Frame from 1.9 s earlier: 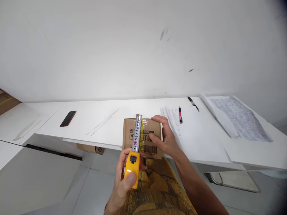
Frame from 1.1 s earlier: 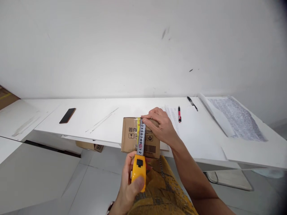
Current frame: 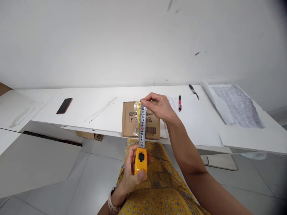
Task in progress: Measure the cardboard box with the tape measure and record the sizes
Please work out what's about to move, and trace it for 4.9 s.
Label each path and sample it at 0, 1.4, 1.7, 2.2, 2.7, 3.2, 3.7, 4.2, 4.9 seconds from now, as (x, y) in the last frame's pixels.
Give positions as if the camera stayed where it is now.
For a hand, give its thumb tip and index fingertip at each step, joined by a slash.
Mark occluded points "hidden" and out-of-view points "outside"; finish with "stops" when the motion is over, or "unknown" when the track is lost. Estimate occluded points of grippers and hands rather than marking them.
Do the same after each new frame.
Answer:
cardboard box with yellow tape: (141, 120) (128, 107) stops
yellow tape measure: (141, 163) (150, 155) (166, 130) (177, 111) (172, 114) stops
red pen: (180, 103) (180, 103) (180, 103) (180, 99) (195, 84) (194, 90) (191, 90) stops
left hand: (145, 172)/(142, 147) (156, 164)/(145, 137) (177, 140)/(166, 112) (178, 116)/(178, 103) (180, 105)/(178, 101) stops
right hand: (142, 102)/(142, 104) (161, 125)/(155, 127) (204, 102)/(196, 103) (178, 95)/(181, 93) (187, 82)/(186, 84) (180, 88)/(181, 92) (179, 92)/(184, 93) stops

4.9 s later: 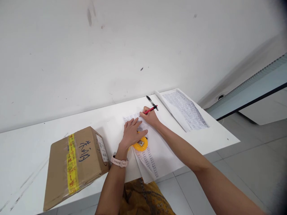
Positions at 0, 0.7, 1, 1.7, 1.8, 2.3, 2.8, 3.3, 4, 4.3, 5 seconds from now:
yellow tape measure: (140, 143) (140, 143) (140, 143) (140, 143) (140, 143) (140, 143) (140, 143) (140, 143) (131, 180) outside outside
red pen: (150, 110) (150, 110) (150, 110) (150, 109) (150, 109) (150, 110) (150, 110) (146, 117) (142, 123) stops
right hand: (141, 114)/(146, 115) (142, 113)/(146, 114) (141, 113)/(146, 114) (142, 113)/(146, 114) (142, 113)/(146, 114) (142, 113)/(146, 114) (142, 113)/(146, 114) (150, 113)/(142, 110) (130, 174)/(126, 176) outside (67, 147)/(72, 145)

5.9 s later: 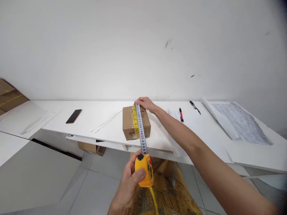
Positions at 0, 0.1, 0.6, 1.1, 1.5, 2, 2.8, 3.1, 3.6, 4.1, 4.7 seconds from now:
cardboard box with yellow tape: (136, 122) (136, 122) (136, 122) (136, 122) (136, 122) (136, 122) (136, 122) (136, 122) (143, 127) (143, 126) (143, 124)
yellow tape measure: (144, 171) (136, 171) (109, 124) (114, 124) (115, 124) (113, 124) (133, 168) (116, 152) (122, 143) (137, 145) (137, 141)
left hand: (143, 169)/(144, 150) (135, 173)/(138, 150) (105, 120)/(109, 118) (111, 119)/(115, 118) (112, 119)/(117, 118) (111, 120)/(117, 117) (131, 178)/(138, 151) (118, 155)/(120, 139) (121, 145)/(123, 131) (136, 144)/(139, 132) (136, 140)/(140, 128)
right hand: (135, 101)/(137, 103) (142, 94)/(141, 97) (152, 119)/(151, 120) (148, 120)/(144, 119) (147, 121)/(145, 120) (147, 121)/(146, 120) (148, 140)/(146, 141) (158, 125)/(154, 120) (153, 123)/(155, 118) (154, 117)/(148, 113) (149, 114)/(144, 112)

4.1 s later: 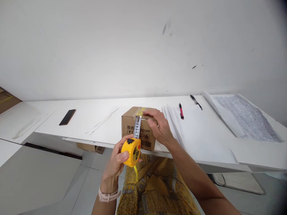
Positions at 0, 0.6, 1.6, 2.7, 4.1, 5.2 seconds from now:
cardboard box with yellow tape: (139, 128) (138, 126) (141, 117) (128, 114) stops
yellow tape measure: (131, 152) (131, 146) (134, 152) (129, 177) (179, 115) (175, 118)
red pen: (181, 111) (181, 111) (181, 111) (181, 111) (184, 107) (194, 99)
left hand: (128, 154)/(134, 137) (129, 149)/(135, 133) (133, 157)/(136, 138) (127, 187)/(131, 157) (181, 120)/(182, 112) (180, 115)/(178, 115)
right hand: (150, 120)/(143, 115) (144, 116)/(138, 114) (146, 100)/(142, 101) (152, 121)/(143, 115) (188, 104)/(181, 103) (184, 102)/(188, 104)

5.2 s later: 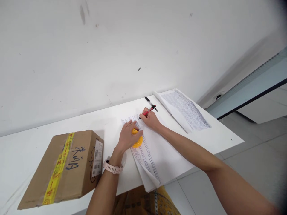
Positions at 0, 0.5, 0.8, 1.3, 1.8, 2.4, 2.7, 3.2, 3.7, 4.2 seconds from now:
right hand: (141, 115)/(145, 117) (141, 115)/(145, 117) (141, 115)/(145, 117) (141, 116)/(145, 116) (142, 115)/(145, 117) (142, 115)/(145, 116) (142, 115)/(145, 116) (143, 115)/(146, 116) (143, 115)/(146, 116) (148, 113)/(145, 112)

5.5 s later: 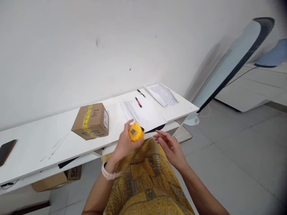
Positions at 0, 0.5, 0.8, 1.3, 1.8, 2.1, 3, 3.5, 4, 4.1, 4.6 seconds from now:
yellow tape measure: (136, 133) (110, 154) (89, 156) (76, 155) (80, 156) (80, 155) (43, 133) (60, 127) (62, 128) stops
left hand: (142, 137)/(133, 120) (117, 161)/(102, 138) (92, 165)/(87, 139) (68, 151)/(79, 139) (72, 150)/(83, 141) (74, 149)/(84, 139) (32, 130)/(50, 130) (60, 130)/(64, 126) (57, 132)/(65, 127) stops
right hand: (159, 141)/(155, 132) (110, 138)/(106, 138) (90, 138)/(97, 138) (88, 105)/(93, 106) (88, 110)/(92, 110) (88, 109)/(93, 110) (98, 119)/(103, 122) (96, 122)/(101, 125) (97, 123)/(95, 125) stops

